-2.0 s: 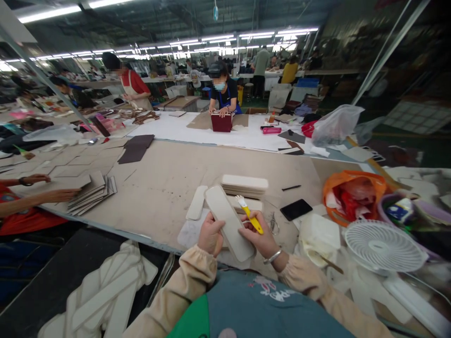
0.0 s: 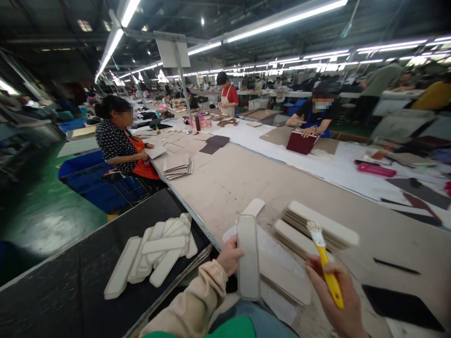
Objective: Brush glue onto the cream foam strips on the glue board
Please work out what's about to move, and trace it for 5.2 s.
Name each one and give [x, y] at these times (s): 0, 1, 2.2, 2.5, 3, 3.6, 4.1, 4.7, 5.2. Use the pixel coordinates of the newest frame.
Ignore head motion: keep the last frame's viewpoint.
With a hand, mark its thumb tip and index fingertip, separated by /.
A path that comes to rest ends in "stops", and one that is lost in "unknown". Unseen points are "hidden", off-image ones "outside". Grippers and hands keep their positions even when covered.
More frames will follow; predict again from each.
yellow-handled glue brush: [326, 266] [314, 264] [269, 256] [284, 266] [327, 299] [268, 263] [292, 281] [335, 314] [320, 304]
cream foam strip: [248, 257] [214, 207] stops
left hand: [248, 254]/[249, 238] [214, 196]/[212, 195] [247, 262]/[255, 245] stops
right hand: [309, 275]/[324, 273] [302, 271]/[308, 274] [268, 256]/[264, 255] [282, 265]/[277, 264] [324, 295]/[318, 292] [269, 264]/[264, 262] [291, 280]/[285, 278] [333, 312]/[325, 307] [318, 302]/[311, 298]

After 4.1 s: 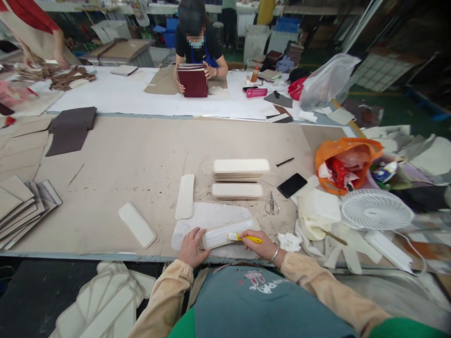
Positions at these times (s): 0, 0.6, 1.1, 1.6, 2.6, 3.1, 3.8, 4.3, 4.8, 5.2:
yellow-handled glue brush: [245, 238] [276, 234] [267, 236] [282, 236] [291, 236] [288, 228] [289, 242] [268, 223] [264, 220] [264, 220]
cream foam strip: [185, 196] [185, 196] [185, 196] [185, 196] [183, 190] [248, 238] [251, 260] [233, 236] [230, 234] [230, 233]
left hand: [206, 250]/[205, 230] [206, 250]/[205, 231] [206, 251]/[205, 231] [195, 222]/[188, 214] [177, 202]/[178, 203] [227, 251]/[232, 246] [224, 264]/[222, 263] [207, 240]/[202, 236] [206, 237]/[202, 232] [207, 236]/[204, 233]
right hand: [244, 240]/[240, 240] [275, 235]/[270, 234] [265, 237]/[260, 236] [281, 239]/[276, 234] [288, 237]/[286, 232] [285, 233]/[287, 233] [282, 247]/[287, 247] [260, 225]/[264, 227] [255, 223]/[260, 225] [256, 223]/[260, 224]

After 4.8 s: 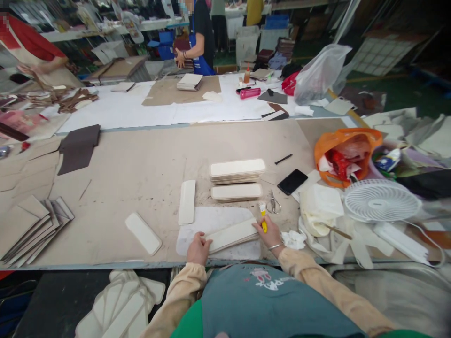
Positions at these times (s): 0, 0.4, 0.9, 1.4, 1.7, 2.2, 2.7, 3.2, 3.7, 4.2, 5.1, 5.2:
yellow-handled glue brush: [264, 220] [264, 220] [265, 219] [265, 219] [276, 215] [316, 214] [342, 216] [350, 221] [346, 222] [301, 206] [270, 187] [273, 186]
cream foam strip: [231, 236] [231, 235] [231, 235] [231, 237] [245, 236] [270, 232] [286, 242] [294, 245] [291, 250] [258, 221] [237, 191] [237, 189]
left hand: [209, 240]/[204, 236] [209, 239]/[207, 236] [209, 238]/[207, 235] [212, 239]/[210, 229] [237, 242]/[237, 222] [266, 240]/[259, 236] [257, 242]/[264, 243] [276, 270]/[263, 240] [273, 270]/[260, 241] [235, 225]/[228, 218] [215, 187]/[211, 184] [214, 188]/[210, 185]
right hand: [255, 223]/[260, 225] [256, 223]/[260, 224] [257, 224]/[261, 222] [256, 226]/[262, 224] [264, 230]/[275, 223] [302, 222]/[312, 219] [329, 223]/[337, 219] [338, 228]/[346, 224] [335, 228]/[341, 225] [290, 208]/[296, 208] [262, 187]/[266, 188] [265, 188]/[268, 189]

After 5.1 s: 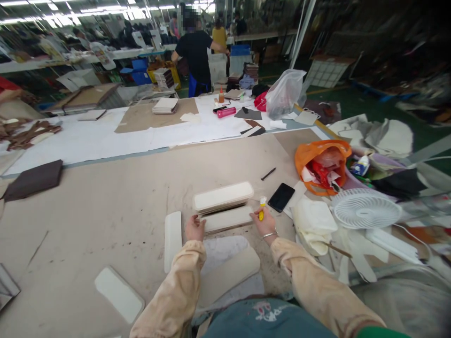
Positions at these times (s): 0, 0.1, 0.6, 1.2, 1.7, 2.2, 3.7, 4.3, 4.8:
yellow-handled glue brush: [261, 210] [264, 209] [274, 260] [218, 294] [236, 280] [268, 263] [268, 268] [271, 268] [274, 264]
left hand: [204, 219]/[198, 216] [203, 220]/[198, 217] [207, 308]/[194, 276] [209, 310]/[200, 280] [207, 306]/[200, 280] [206, 306]/[200, 281] [207, 304]/[201, 281] [207, 305]/[201, 281] [209, 312]/[200, 282]
right hand: [253, 212]/[257, 212] [257, 213]/[260, 213] [273, 263]/[268, 260] [217, 299]/[217, 302] [234, 282]/[233, 286] [267, 264]/[264, 266] [267, 269]/[263, 269] [270, 271]/[266, 272] [274, 267]/[270, 266]

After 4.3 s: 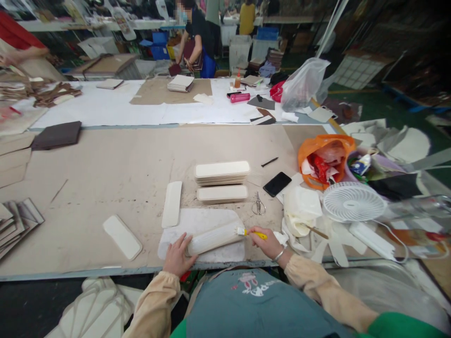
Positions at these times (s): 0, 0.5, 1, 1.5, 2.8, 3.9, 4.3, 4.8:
yellow-handled glue brush: [252, 233] [256, 230] [267, 226] [269, 227] [282, 239] [251, 220] [247, 219] [247, 218]
cream foam strip: [172, 204] [172, 204] [172, 200] [172, 199] [255, 286] [218, 238] stops
left hand: [193, 255]/[191, 237] [194, 260]/[190, 237] [173, 216]/[166, 215] [174, 213]/[171, 216] [253, 306]/[244, 308] [194, 247]/[190, 244] [192, 244]/[188, 239] [192, 244]/[188, 240]
right hand: [251, 235]/[247, 236] [254, 231]/[252, 232] [265, 228]/[264, 225] [266, 228]/[265, 226] [278, 249]/[280, 245] [243, 225]/[248, 224] [240, 224]/[244, 223] [239, 224]/[243, 222]

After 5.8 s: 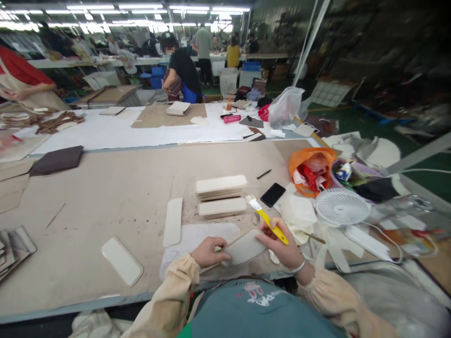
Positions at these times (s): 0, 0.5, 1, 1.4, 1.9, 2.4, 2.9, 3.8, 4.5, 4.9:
yellow-handled glue brush: [268, 222] [302, 217] [315, 221] [319, 224] [295, 218] [257, 199] [251, 196] [220, 251] [217, 250] [244, 240]
cream foam strip: [241, 249] [263, 247] [277, 257] [282, 263] [260, 243] [225, 205] stops
left hand: [230, 258]/[229, 252] [240, 256]/[241, 249] [254, 269]/[247, 256] [257, 275]/[252, 262] [235, 255]/[234, 250] [205, 210]/[203, 214] [203, 205]/[199, 205] [202, 277]/[195, 249] [198, 273]/[193, 252] [198, 272]/[193, 253]
right hand: [260, 237]/[271, 230] [295, 224]/[304, 222] [308, 228]/[316, 225] [312, 232]/[319, 228] [286, 223]/[293, 221] [248, 200]/[255, 201] [243, 197]/[248, 198] [222, 252]/[219, 254] [217, 251]/[213, 254] [244, 239]/[240, 240]

